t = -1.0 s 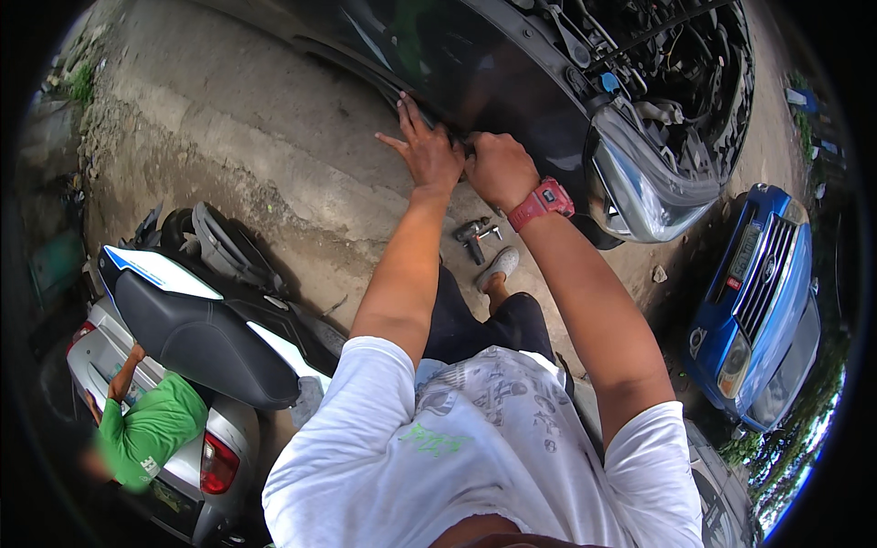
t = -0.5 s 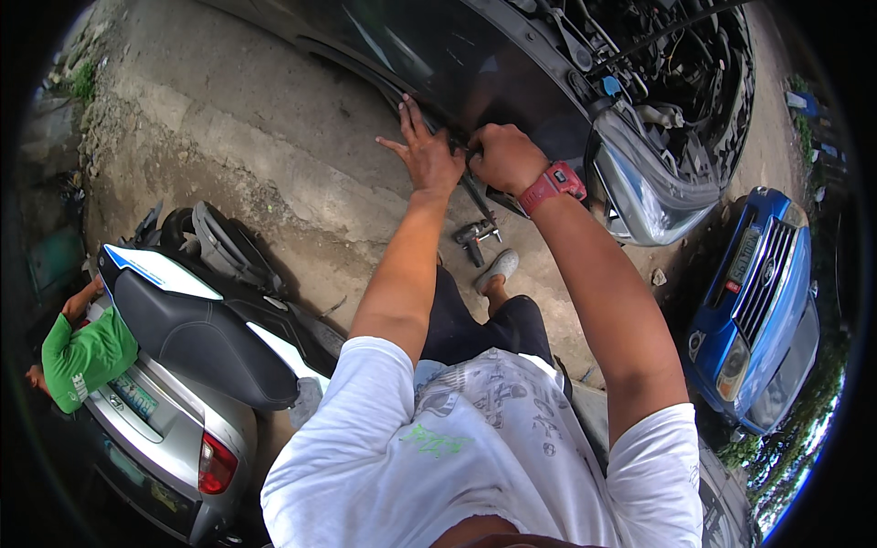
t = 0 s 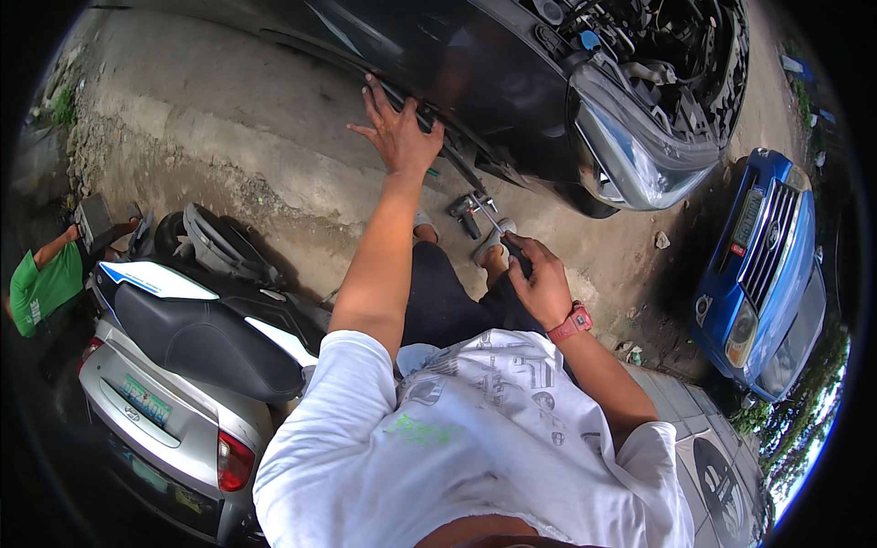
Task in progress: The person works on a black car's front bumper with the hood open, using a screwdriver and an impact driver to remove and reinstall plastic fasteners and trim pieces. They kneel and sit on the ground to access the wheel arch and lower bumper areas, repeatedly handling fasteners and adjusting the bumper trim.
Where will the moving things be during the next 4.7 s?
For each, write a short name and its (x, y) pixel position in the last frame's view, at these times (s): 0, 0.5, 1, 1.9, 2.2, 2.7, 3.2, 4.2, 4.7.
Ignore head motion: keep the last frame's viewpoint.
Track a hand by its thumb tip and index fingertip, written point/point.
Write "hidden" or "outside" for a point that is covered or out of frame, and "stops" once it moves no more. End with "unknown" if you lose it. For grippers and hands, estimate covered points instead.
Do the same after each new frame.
screwdriver with black and yellow handle: (511, 245) (523, 271) (540, 255) (526, 211) (525, 210) (525, 210) (525, 210) hidden hidden
small white plastic fastener clip: hidden hidden hidden (397, 117) (466, 222) (545, 294) (537, 250) hidden hidden
black plastic wheel arch trim: (426, 123) (433, 142) (430, 139) (443, 145) (443, 145) (443, 145) (439, 144) (450, 171) (448, 177)
left hand: (435, 122)/(416, 102) (421, 119)/(394, 97) (409, 108)/(390, 95) (398, 118)/(388, 107) (469, 223)/(461, 212) (543, 304)/(544, 283) (436, 128)/(384, 120) (418, 157)/(410, 135) (427, 162)/(416, 137)
right hand: (514, 258)/(510, 234) (522, 275)/(521, 262) (542, 265)/(541, 253) (528, 239)/(533, 224) (530, 247)/(528, 232) (550, 285)/(540, 279) (538, 247)/(536, 238) (409, 130)/(409, 125) (404, 134)/(405, 141)

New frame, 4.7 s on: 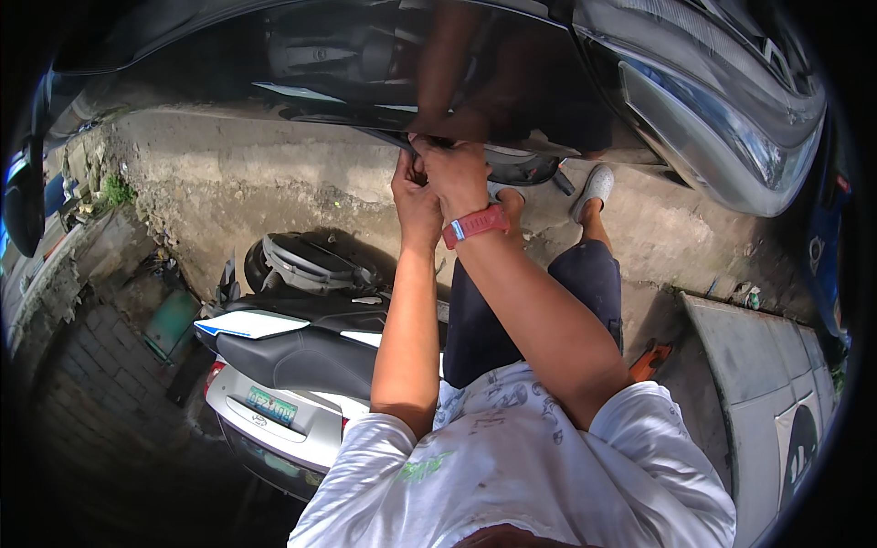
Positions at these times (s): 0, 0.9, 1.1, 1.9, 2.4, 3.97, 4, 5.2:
left hand: (451, 165)/(429, 135) (390, 145)/(373, 134) (387, 146)/(367, 135) (383, 145)/(356, 151) (383, 143)/(350, 163) (384, 149)/(346, 171) (384, 148)/(347, 168) (391, 150)/(382, 125)
right hand: (414, 136)/(424, 140) (412, 149)/(403, 145) (412, 155)/(399, 146) (414, 160)/(404, 154) (414, 161)/(407, 160) (402, 157)/(406, 164) (405, 155)/(408, 164) (404, 152)/(401, 148)

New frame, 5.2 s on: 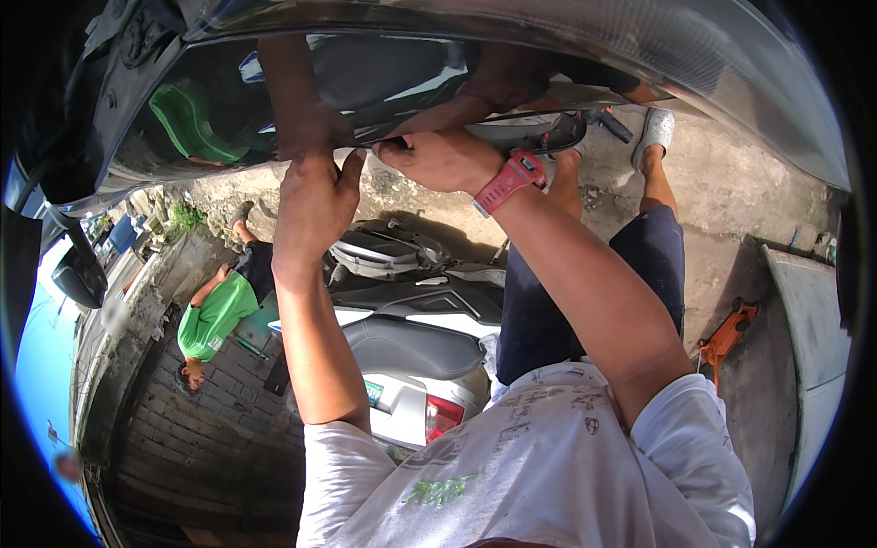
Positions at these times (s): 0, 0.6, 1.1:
right hand: (378, 149)/(382, 141) (380, 153)/(387, 143) (378, 153)/(396, 159)

